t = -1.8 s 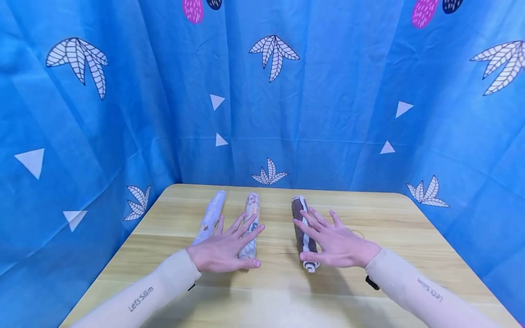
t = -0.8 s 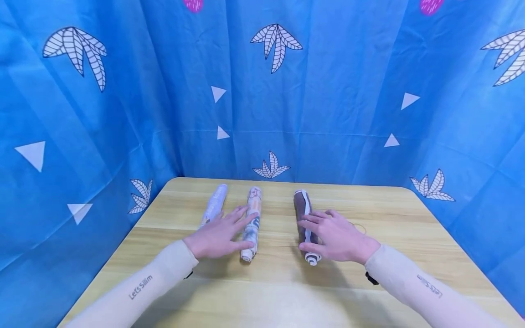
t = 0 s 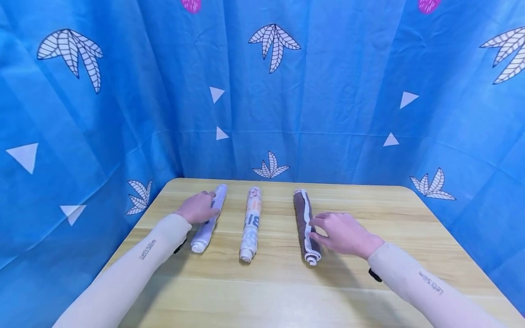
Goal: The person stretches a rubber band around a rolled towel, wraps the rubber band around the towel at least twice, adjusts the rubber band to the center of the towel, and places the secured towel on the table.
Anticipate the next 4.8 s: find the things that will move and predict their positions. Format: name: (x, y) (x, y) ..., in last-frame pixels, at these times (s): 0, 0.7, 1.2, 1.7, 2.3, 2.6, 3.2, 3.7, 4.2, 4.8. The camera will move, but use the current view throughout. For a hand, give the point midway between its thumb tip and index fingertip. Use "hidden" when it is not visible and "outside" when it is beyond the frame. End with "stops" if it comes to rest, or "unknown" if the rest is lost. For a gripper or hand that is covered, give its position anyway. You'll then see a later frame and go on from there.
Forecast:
lavender rolled towel with yellow spots: (209, 222) (210, 219) (209, 220) (209, 221) (226, 200) (233, 204) (240, 211) (242, 217) (245, 222) (251, 225)
left hand: (212, 202) (212, 202) (212, 201) (218, 199) (229, 195) (236, 197) (240, 210) (245, 216) (249, 221) (252, 225)
right hand: (307, 233) (310, 232) (310, 234) (312, 235) (315, 234) (318, 234) (327, 238) (331, 239) (337, 239) (340, 241)

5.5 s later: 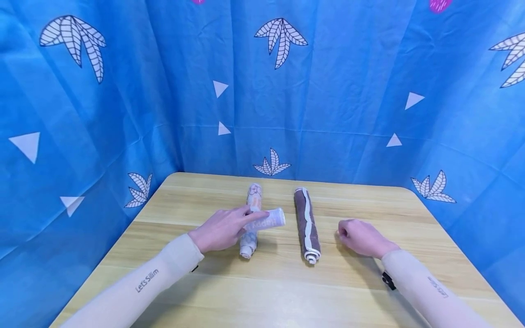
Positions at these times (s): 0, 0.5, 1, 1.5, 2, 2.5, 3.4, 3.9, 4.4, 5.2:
lavender rolled towel with yellow spots: (253, 224) (254, 223) (252, 223) (251, 222) (252, 222) (253, 222) (264, 230) (269, 233) (269, 236) (279, 231)
thin yellow rubber band: (337, 235) (341, 227) (333, 239) (326, 237) (319, 233) (316, 226) (306, 226) (298, 226) (290, 226) (288, 225)
left hand: (253, 224) (253, 223) (250, 222) (251, 222) (250, 222) (251, 223) (263, 230) (267, 233) (268, 236) (280, 231)
right hand: (339, 238) (338, 245) (331, 243) (321, 233) (317, 230) (313, 211) (295, 227) (286, 228) (279, 229) (275, 226)

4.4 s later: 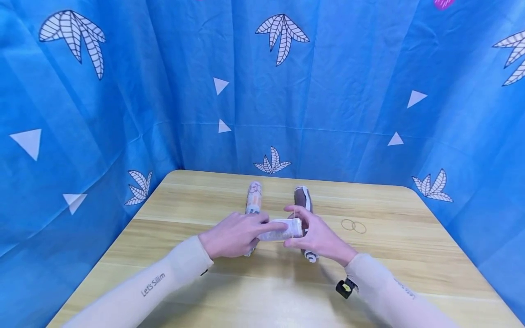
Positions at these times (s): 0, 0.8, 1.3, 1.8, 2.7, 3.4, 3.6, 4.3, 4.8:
lavender rolled towel with yellow spots: (270, 234) (280, 229) (283, 226) (278, 220) (269, 231) (259, 249) (261, 250) (270, 221) (272, 223)
thin yellow rubber band: (290, 224) (288, 223) (286, 226) (286, 219) (284, 221) (287, 212) (289, 213) (283, 214) hidden
left hand: (269, 234) (281, 229) (279, 225) (276, 220) (275, 218) (275, 210) (279, 212) (280, 212) (285, 218)
right hand: (280, 227) (276, 224) (276, 225) (283, 227) (269, 237) (296, 199) (289, 207) (281, 229) (277, 232)

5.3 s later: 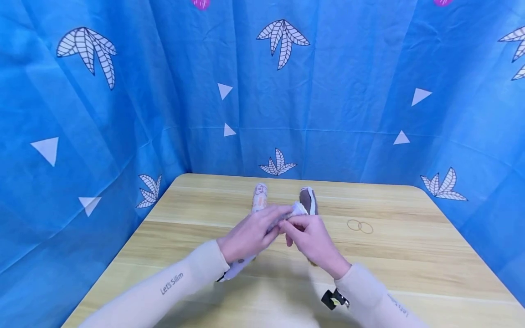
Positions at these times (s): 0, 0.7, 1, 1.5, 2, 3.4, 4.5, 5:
lavender rolled towel with yellow spots: (245, 261) (248, 258) (255, 250) (262, 250) (267, 256) (244, 260) (248, 251) (264, 226)
thin yellow rubber band: hidden hidden (282, 213) (287, 210) (303, 205) (284, 222) (285, 217) (283, 221)
left hand: (287, 220) (284, 222) (276, 213) (273, 214) (277, 213) (279, 227) (270, 228) (277, 225)
right hand: (278, 230) (273, 234) (279, 225) (284, 211) (319, 186) (281, 222) (284, 211) (280, 217)

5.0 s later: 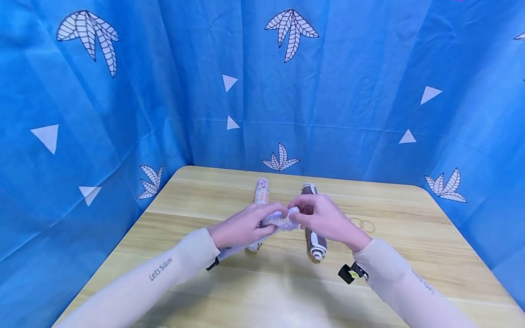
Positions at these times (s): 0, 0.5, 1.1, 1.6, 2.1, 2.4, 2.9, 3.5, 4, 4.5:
lavender rolled towel with yellow spots: (269, 223) (273, 223) (283, 224) (285, 223) (281, 215) (279, 224) (278, 227) (288, 222) (276, 225) (275, 222)
right hand: (285, 214) (289, 214) (292, 214) (291, 211) (294, 209) (287, 207) (287, 217) (298, 210) (294, 210) (291, 211)

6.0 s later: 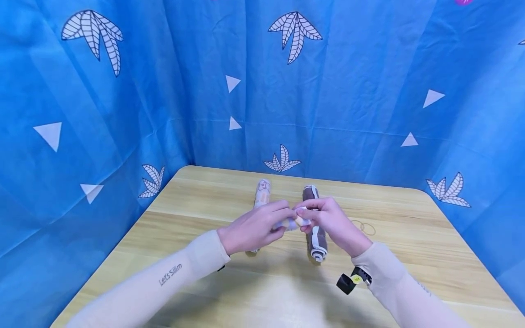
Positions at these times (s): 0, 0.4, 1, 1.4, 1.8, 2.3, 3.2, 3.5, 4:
lavender rolled towel with yellow spots: (283, 225) (280, 226) (279, 223) (277, 220) (277, 220) (282, 225) (294, 223) (297, 222) (290, 221)
right hand: (292, 212) (287, 214) (290, 211) (288, 213) (292, 212) (295, 215) (294, 216) (295, 214) (305, 207)

